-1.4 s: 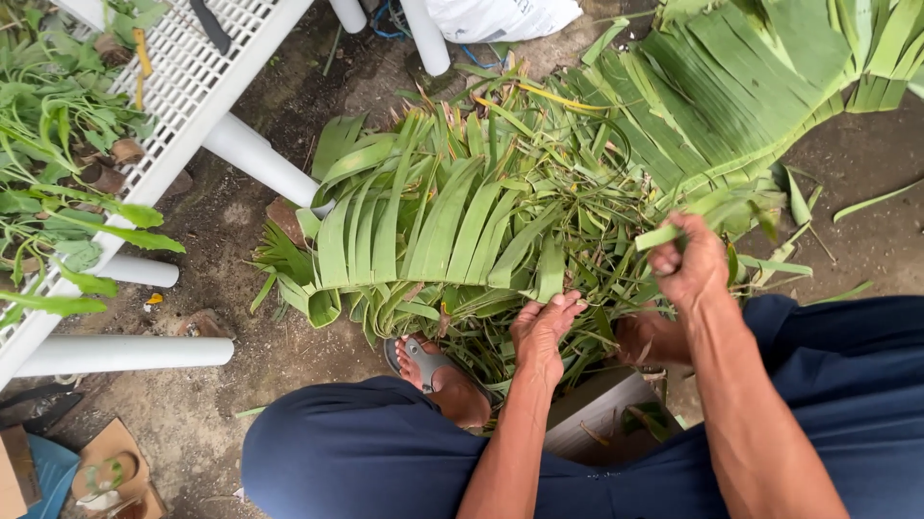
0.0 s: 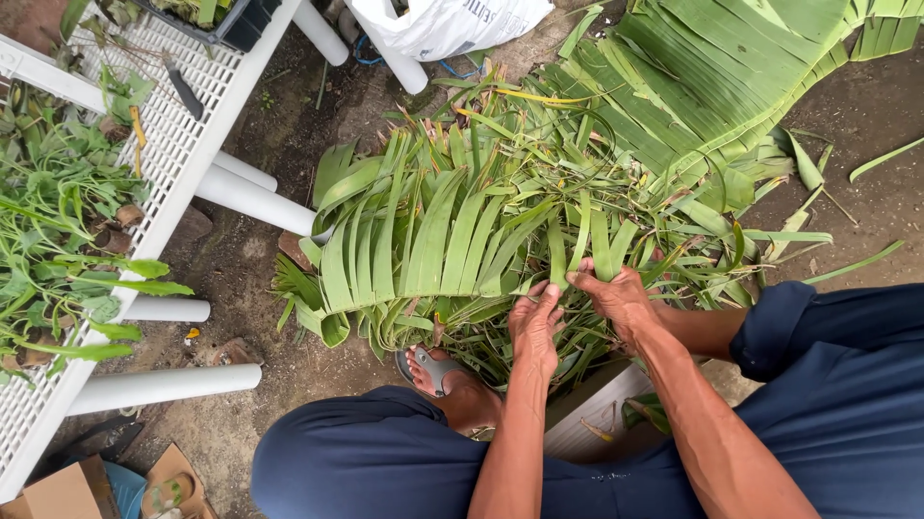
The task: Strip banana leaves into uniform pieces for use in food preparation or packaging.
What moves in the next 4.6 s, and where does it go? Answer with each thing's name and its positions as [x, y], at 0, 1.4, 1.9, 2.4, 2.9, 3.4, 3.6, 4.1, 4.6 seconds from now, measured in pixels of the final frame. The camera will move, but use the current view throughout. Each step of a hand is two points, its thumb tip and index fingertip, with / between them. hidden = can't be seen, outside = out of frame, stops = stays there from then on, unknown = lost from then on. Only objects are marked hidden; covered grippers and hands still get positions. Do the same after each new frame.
bunch of banana leaf strips: [612, 248] [603, 251] [644, 243] [674, 221] [609, 238] [615, 190] [613, 187] [626, 229] [591, 241]
left hand: [555, 289]/[548, 284] [547, 288]/[555, 283] [533, 284]/[544, 275] [548, 286]/[554, 290] [552, 295]/[553, 286] [526, 279]/[533, 274] [525, 287]/[532, 288] [550, 292]/[545, 290] [537, 282]/[537, 289]
right hand: [580, 285]/[587, 280] [556, 260]/[569, 275] [594, 249]/[604, 251] [661, 230]/[649, 229] [569, 251]/[579, 271] [570, 236]/[577, 226] [581, 217]/[587, 229] [592, 240]/[603, 253] [562, 276]/[567, 279]

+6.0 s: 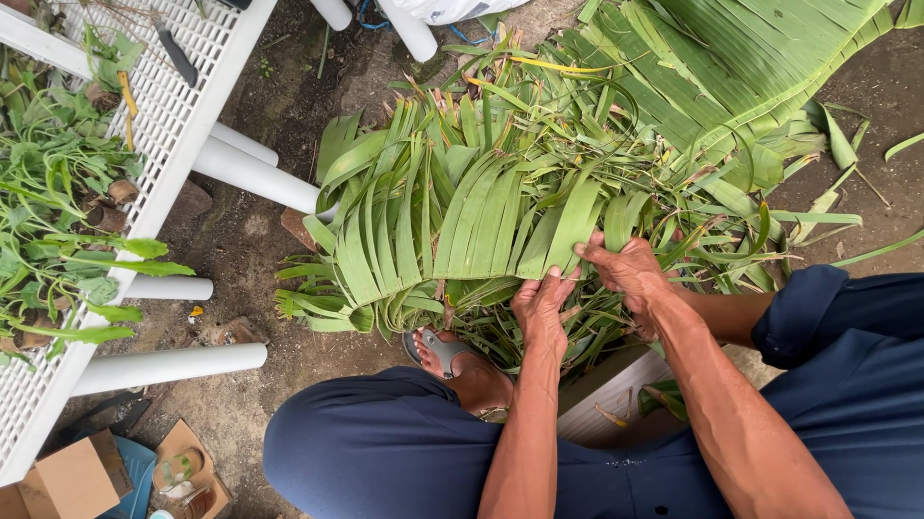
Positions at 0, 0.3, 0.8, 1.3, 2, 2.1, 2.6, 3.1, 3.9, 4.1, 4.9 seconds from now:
bunch of banana leaf strips: [622, 219] [619, 224] [609, 227] [610, 226] [607, 225] [607, 225] [831, 136] [611, 214] [703, 171] [661, 203] [612, 220]
left hand: [559, 267]/[559, 272] [557, 268]/[557, 267] [559, 269]/[556, 274] [558, 268]/[556, 272] [565, 270]/[555, 266] [566, 271]/[557, 266] [542, 267]/[547, 276] [549, 267]/[547, 285] [511, 261]/[528, 249] [496, 268]/[533, 260] [518, 263]/[523, 277]
right hand: [579, 252]/[587, 249] [579, 256]/[585, 254] [575, 263]/[582, 265] [578, 259]/[585, 263] [576, 265]/[582, 267] [574, 263]/[582, 267] [795, 117]/[813, 126] [572, 240]/[580, 251] [683, 181]/[669, 189] [641, 210]/[626, 212] [575, 234]/[575, 249]

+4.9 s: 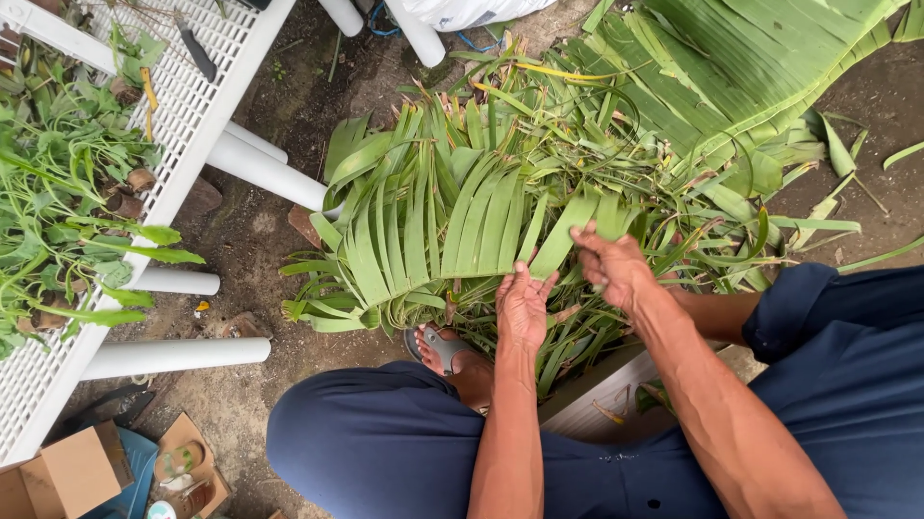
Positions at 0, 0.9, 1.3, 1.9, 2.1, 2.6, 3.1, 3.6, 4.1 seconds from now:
bunch of banana leaf strips: [614, 216] [610, 210] [612, 205] [608, 215] [594, 223] [594, 224] [594, 223] [644, 190] [643, 237]
left hand: [521, 255]/[525, 269] [542, 265]/[537, 267] [540, 264]/[534, 267] [538, 266]/[531, 271] [543, 265]/[536, 265] [546, 263]/[539, 257] [548, 262]/[539, 256] [544, 266]/[536, 270] [524, 264]/[521, 267]
right hand: [577, 230]/[576, 245] [571, 244]/[575, 237] [575, 239]/[581, 237] [575, 250]/[575, 246] [564, 264]/[566, 256] [565, 267]/[566, 254] [564, 266]/[565, 253] [606, 203]/[618, 198] [599, 244]/[597, 255]

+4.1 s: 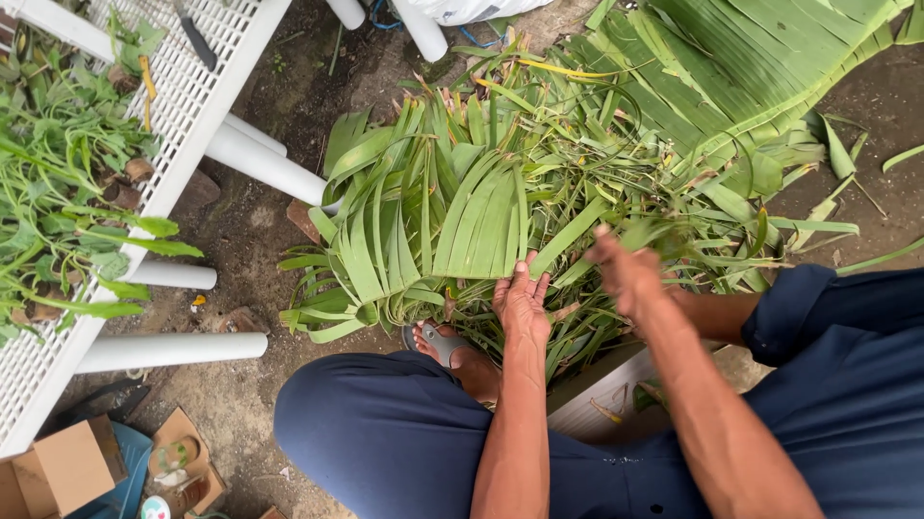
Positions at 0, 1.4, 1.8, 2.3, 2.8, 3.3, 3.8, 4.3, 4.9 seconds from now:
fringed banana leaf section: [422, 235] [426, 237] [427, 235] [431, 241] [429, 239] [433, 245] [426, 255] [422, 260] [415, 261]
bunch of banana leaf strips: [642, 235] [616, 219] [593, 230] [600, 219] [624, 212] [595, 221] [626, 226] [628, 226] [619, 205]
left hand: [523, 262]/[520, 265] [545, 261]/[551, 274] [547, 261]/[550, 272] [513, 260]/[513, 271] [520, 262]/[518, 271] [532, 267]/[528, 278] [519, 261]/[525, 263] [529, 259]/[541, 260] [512, 269]/[510, 266]
right hand: [599, 241]/[596, 253] [586, 237]/[570, 248] [554, 246]/[570, 264] [562, 246]/[578, 260] [580, 226]/[578, 232] [549, 245]/[556, 250] [572, 233]/[579, 235] [582, 222]/[589, 229] [585, 225]/[579, 225]

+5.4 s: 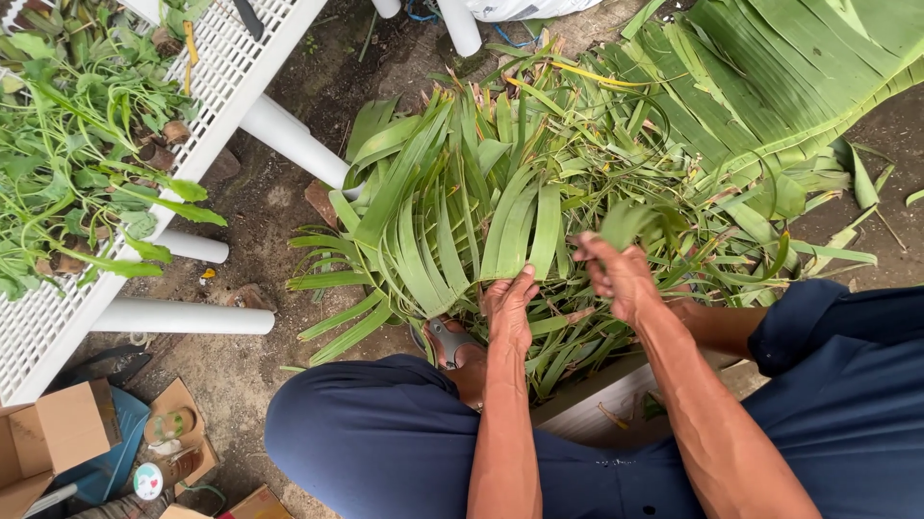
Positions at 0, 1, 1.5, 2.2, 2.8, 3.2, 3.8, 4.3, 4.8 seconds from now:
bunch of banana leaf strips: [627, 225] [597, 225] [596, 225] [596, 228] [590, 230] [591, 231] [618, 211] [683, 208] [705, 186]
right hand: [586, 239]/[580, 244] [560, 252]/[565, 270] [557, 254]/[561, 270] [557, 268]/[566, 268] [555, 271]/[563, 264] [558, 272]/[565, 262] [579, 232]/[595, 241] [613, 214]/[620, 226] [680, 187]/[673, 191]

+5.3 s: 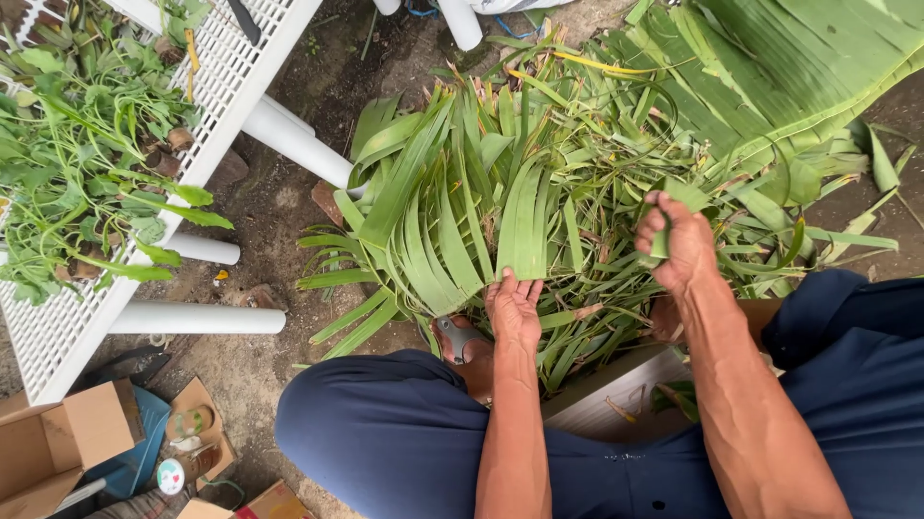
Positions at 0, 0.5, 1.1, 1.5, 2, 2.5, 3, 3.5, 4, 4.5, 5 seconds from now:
bunch of banana leaf strips: [679, 205] [602, 214] [593, 216] stops
left hand: [504, 271]/[506, 272] [515, 274]/[513, 276] [518, 274]/[514, 273] [517, 273]/[514, 272] [527, 271]/[519, 268] [528, 270]/[520, 266] [530, 270]/[523, 269] [528, 271]/[521, 266] [530, 268]/[521, 264] [532, 272]/[522, 268] [538, 273]/[527, 269]
right hand: [659, 198]/[647, 200] [572, 228]/[569, 248] [559, 232]/[559, 254] [556, 261]/[563, 261] [555, 262]/[564, 258] [557, 262]/[565, 259] [558, 260]/[565, 256] [551, 257]/[562, 253] [555, 256]/[565, 257] [555, 260]/[566, 262] [560, 262]/[568, 262]

